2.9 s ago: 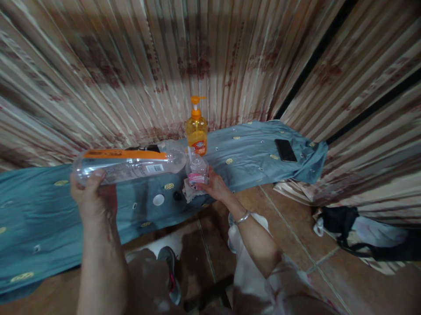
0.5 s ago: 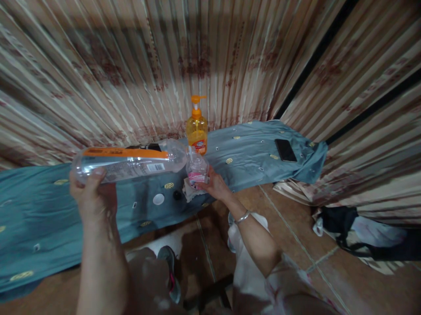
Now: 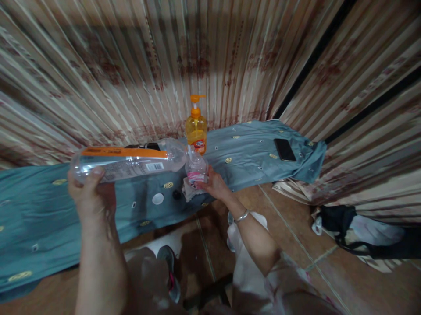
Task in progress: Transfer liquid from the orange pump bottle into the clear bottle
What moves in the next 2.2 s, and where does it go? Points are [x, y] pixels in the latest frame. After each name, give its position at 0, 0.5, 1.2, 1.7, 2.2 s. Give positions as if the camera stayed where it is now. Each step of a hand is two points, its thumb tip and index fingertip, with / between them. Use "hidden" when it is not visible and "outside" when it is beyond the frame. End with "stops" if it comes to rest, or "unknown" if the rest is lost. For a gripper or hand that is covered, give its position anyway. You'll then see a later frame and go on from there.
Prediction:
left hand: [111, 169]/[98, 162] [111, 169]/[98, 163] [110, 168]/[97, 162] [111, 167]/[100, 163] [111, 171]/[102, 172]

